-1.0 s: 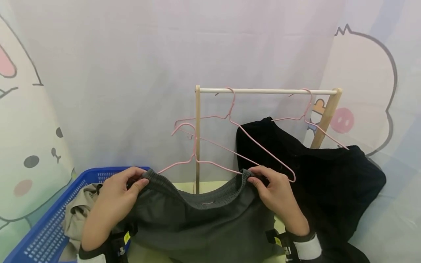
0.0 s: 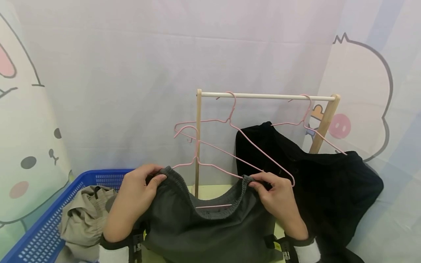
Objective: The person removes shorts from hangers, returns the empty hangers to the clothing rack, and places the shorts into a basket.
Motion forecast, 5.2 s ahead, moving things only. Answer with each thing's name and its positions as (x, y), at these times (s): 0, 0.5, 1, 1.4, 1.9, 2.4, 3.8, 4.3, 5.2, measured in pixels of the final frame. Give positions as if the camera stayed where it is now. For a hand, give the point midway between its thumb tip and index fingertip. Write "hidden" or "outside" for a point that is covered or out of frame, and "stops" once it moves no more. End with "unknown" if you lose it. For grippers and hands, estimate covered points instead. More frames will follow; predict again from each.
gray shorts: (205, 231) (207, 233) (206, 231) (207, 231) (206, 231) (204, 226) (199, 225) (203, 226) (202, 228)
pink wire hanger: (199, 180) (200, 181) (202, 180) (202, 180) (200, 181) (196, 180) (195, 179) (211, 187) (238, 182)
left hand: (169, 173) (176, 173) (184, 167) (187, 167) (184, 167) (181, 165) (180, 164) (196, 170) (191, 173)
right hand: (252, 181) (253, 182) (254, 182) (254, 183) (256, 185) (275, 190) (303, 173) (247, 179) (268, 177)

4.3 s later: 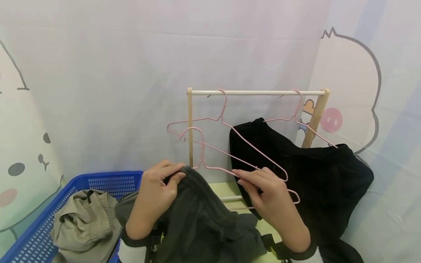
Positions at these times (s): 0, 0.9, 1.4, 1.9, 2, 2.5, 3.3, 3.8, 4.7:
gray shorts: (197, 225) (197, 227) (195, 226) (187, 228) (187, 227) (203, 235) stops
pink wire hanger: (204, 186) (232, 180) (256, 179) (288, 175) (290, 176) (293, 175) (294, 178) (291, 179) (349, 138)
left hand: (189, 169) (184, 172) (174, 175) (158, 179) (160, 179) (190, 187) (190, 165) (196, 151) (198, 155)
right hand: (240, 177) (260, 173) (287, 173) (323, 176) (327, 176) (332, 175) (333, 180) (330, 182) (398, 145)

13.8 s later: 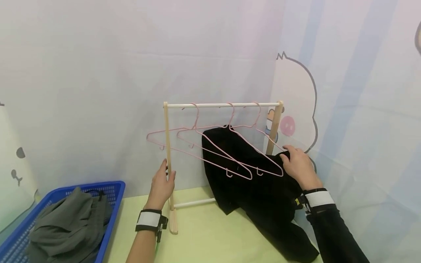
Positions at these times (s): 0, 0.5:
right hand: (284, 150) (286, 158)

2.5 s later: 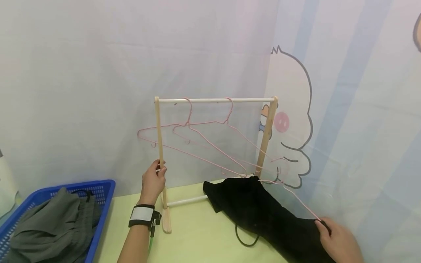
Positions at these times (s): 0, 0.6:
pink wire hanger: (280, 199) (295, 203)
right hand: (316, 222) (338, 230)

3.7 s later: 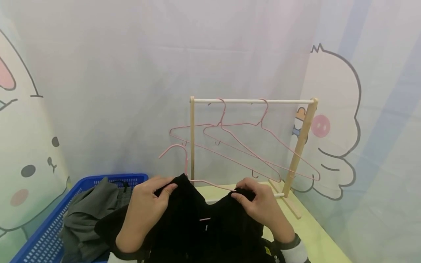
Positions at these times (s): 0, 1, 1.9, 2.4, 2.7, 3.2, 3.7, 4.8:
black shorts: (194, 230) (184, 228) (191, 231) (186, 234) (177, 234) (186, 235) (200, 241) (200, 241)
pink wire hanger: (189, 197) (181, 193) (199, 205) (227, 192) (253, 188) (273, 185) (281, 185) hidden
left hand: (180, 182) (171, 180) (190, 188) (176, 188) (153, 190) (168, 197) (177, 197) (191, 158)
right hand: (235, 193) (255, 202) (225, 194) (254, 185) (285, 185) (306, 185) (313, 186) unknown

